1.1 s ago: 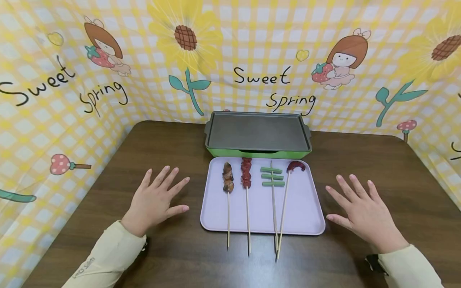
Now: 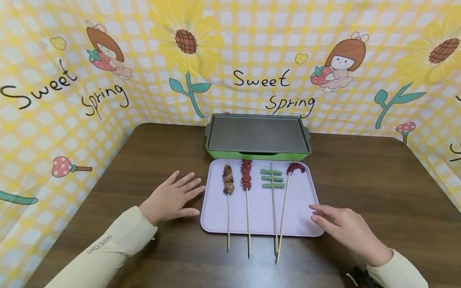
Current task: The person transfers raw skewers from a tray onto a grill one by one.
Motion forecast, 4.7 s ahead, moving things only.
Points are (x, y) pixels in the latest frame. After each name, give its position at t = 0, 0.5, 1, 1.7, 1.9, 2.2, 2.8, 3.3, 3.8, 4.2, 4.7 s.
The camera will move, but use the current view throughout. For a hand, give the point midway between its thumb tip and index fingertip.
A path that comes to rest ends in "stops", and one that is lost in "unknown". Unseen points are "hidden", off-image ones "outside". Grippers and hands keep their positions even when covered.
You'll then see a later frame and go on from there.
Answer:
right hand: (300, 211) (285, 231) (277, 237) (275, 248) (273, 248) (271, 249) (268, 245) (270, 238) (271, 233) (272, 234) (273, 237)

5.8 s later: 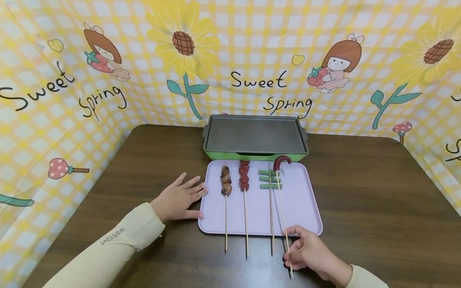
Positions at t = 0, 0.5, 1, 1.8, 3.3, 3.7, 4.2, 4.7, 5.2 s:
octopus tentacle skewer: (282, 206) (282, 205) (282, 193) (282, 177) (284, 157) (284, 154) (281, 150) stops
right hand: (275, 245) (278, 245) (276, 230) (273, 211) (272, 184) (271, 179) (269, 175) (270, 173) (267, 171)

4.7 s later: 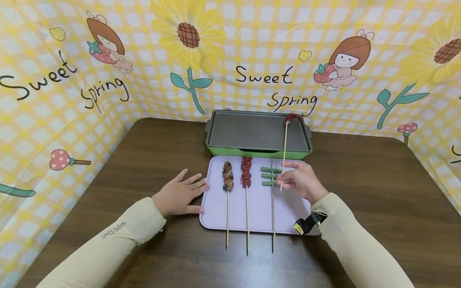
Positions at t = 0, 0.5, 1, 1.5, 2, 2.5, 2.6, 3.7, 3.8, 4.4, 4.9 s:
right hand: (272, 170) (270, 168) (270, 168) (272, 167) (275, 181) (274, 211) (273, 214) (267, 229) stops

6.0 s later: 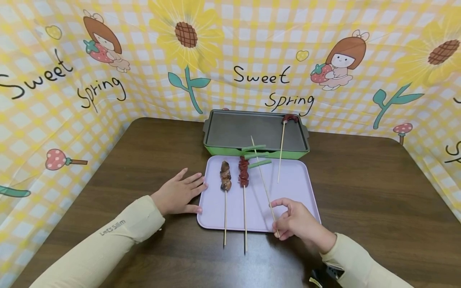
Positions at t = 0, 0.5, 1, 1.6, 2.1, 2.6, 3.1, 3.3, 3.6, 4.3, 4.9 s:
green bean skewer: (263, 177) (263, 171) (262, 164) (262, 157) (260, 155) (260, 149) (263, 146) (263, 144) (263, 143) (269, 137) (268, 134)
right hand: (263, 215) (262, 209) (258, 202) (254, 191) (251, 187) (251, 181) (253, 177) (253, 176) (253, 173) (257, 161) (257, 155)

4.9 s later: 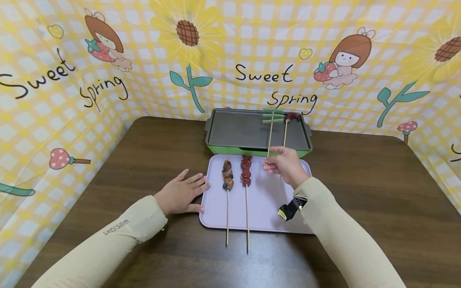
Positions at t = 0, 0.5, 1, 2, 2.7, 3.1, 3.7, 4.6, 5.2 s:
right hand: (259, 154) (258, 153) (257, 157) (261, 161) (254, 182) (247, 205) (238, 230) stops

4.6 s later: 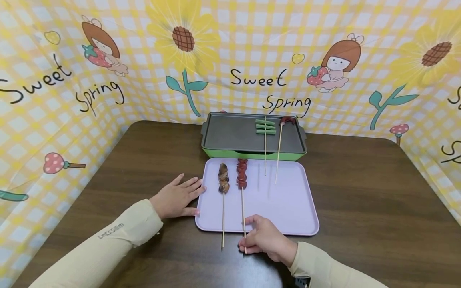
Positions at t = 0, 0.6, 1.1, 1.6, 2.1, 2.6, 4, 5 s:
red meat skewer: (242, 196) (241, 198) (239, 199) (239, 197) (237, 190) (242, 181) (239, 154) (243, 145)
right hand: (233, 231) (236, 233) (237, 235) (239, 235) (240, 229) (243, 218) (233, 186) (234, 176)

